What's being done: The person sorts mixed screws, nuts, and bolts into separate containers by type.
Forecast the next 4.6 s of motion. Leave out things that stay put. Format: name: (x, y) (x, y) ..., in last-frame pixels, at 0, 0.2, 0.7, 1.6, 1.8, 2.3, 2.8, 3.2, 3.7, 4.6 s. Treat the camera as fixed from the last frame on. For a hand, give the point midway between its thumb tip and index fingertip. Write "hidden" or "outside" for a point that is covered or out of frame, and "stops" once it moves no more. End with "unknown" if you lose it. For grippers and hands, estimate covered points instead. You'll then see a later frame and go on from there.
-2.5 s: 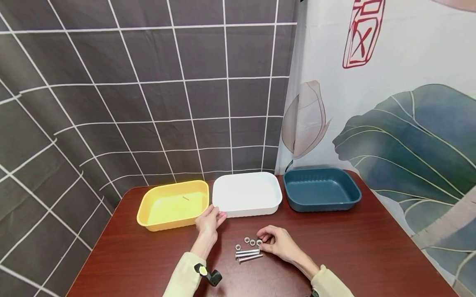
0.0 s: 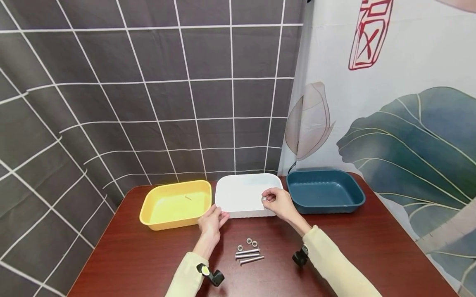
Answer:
right hand: (266, 201) (266, 198) (264, 194) (269, 204) (268, 211) (266, 225) (261, 236) (259, 240) (258, 243) (257, 246)

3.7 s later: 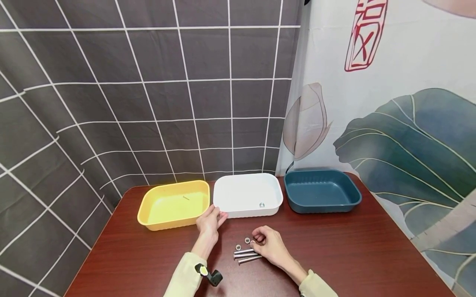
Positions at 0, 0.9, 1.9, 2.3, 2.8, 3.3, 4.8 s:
silver hex nut: (252, 243) (252, 243) (258, 236) (262, 222) (264, 204) (263, 199) (272, 206)
right hand: (256, 243) (255, 245) (260, 239) (263, 225) (265, 206) (265, 200) (258, 222)

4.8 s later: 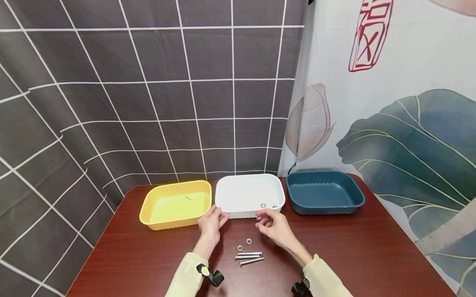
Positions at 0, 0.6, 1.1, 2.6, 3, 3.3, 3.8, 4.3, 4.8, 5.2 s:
silver hex nut: (248, 241) (248, 241) (248, 241) (253, 235) (259, 215) (259, 207) (259, 198) (256, 207) stops
right hand: (260, 223) (254, 237) (251, 240) (256, 238) (261, 219) (259, 209) (261, 199) (264, 195) (262, 199) (258, 207)

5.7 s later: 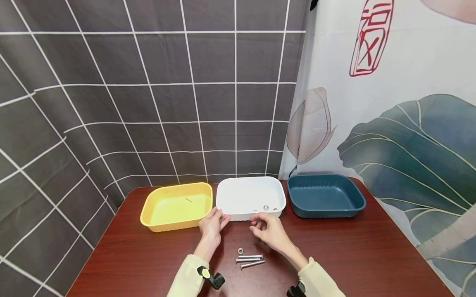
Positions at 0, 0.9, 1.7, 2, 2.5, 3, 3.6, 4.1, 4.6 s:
silver hex nut: (240, 251) (240, 251) (240, 251) (240, 251) (240, 250) (240, 249) (243, 247) (254, 222) (260, 205)
right hand: (254, 226) (246, 242) (243, 248) (242, 249) (241, 251) (242, 252) (246, 250) (257, 224) (262, 206)

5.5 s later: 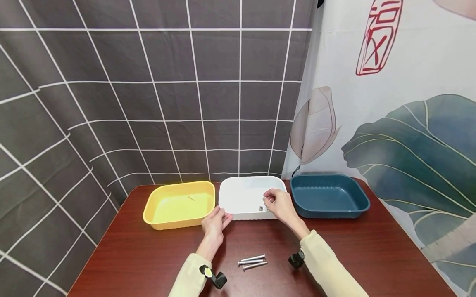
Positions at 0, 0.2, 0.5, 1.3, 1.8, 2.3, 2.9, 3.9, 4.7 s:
left hand: (225, 210) (225, 210) (225, 210) (226, 211) (224, 219) (231, 228) (246, 239) (251, 250) (256, 254)
right hand: (268, 199) (274, 196) (287, 194) (328, 199) (342, 202) (366, 205) (380, 207) (373, 205) (371, 205)

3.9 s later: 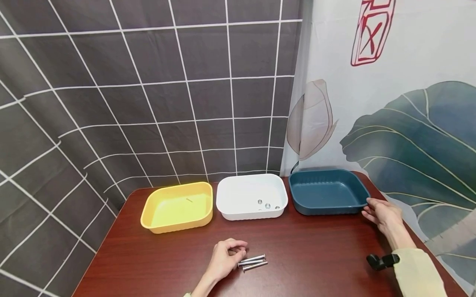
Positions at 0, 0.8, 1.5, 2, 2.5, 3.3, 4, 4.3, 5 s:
long silver bolt: (253, 258) (253, 258) (253, 258) (256, 258) (256, 258) (259, 235) (286, 201) (304, 193) (321, 189)
left hand: (249, 251) (255, 255) (258, 259) (259, 263) (257, 262) (263, 238) (290, 203) (307, 196) (323, 188)

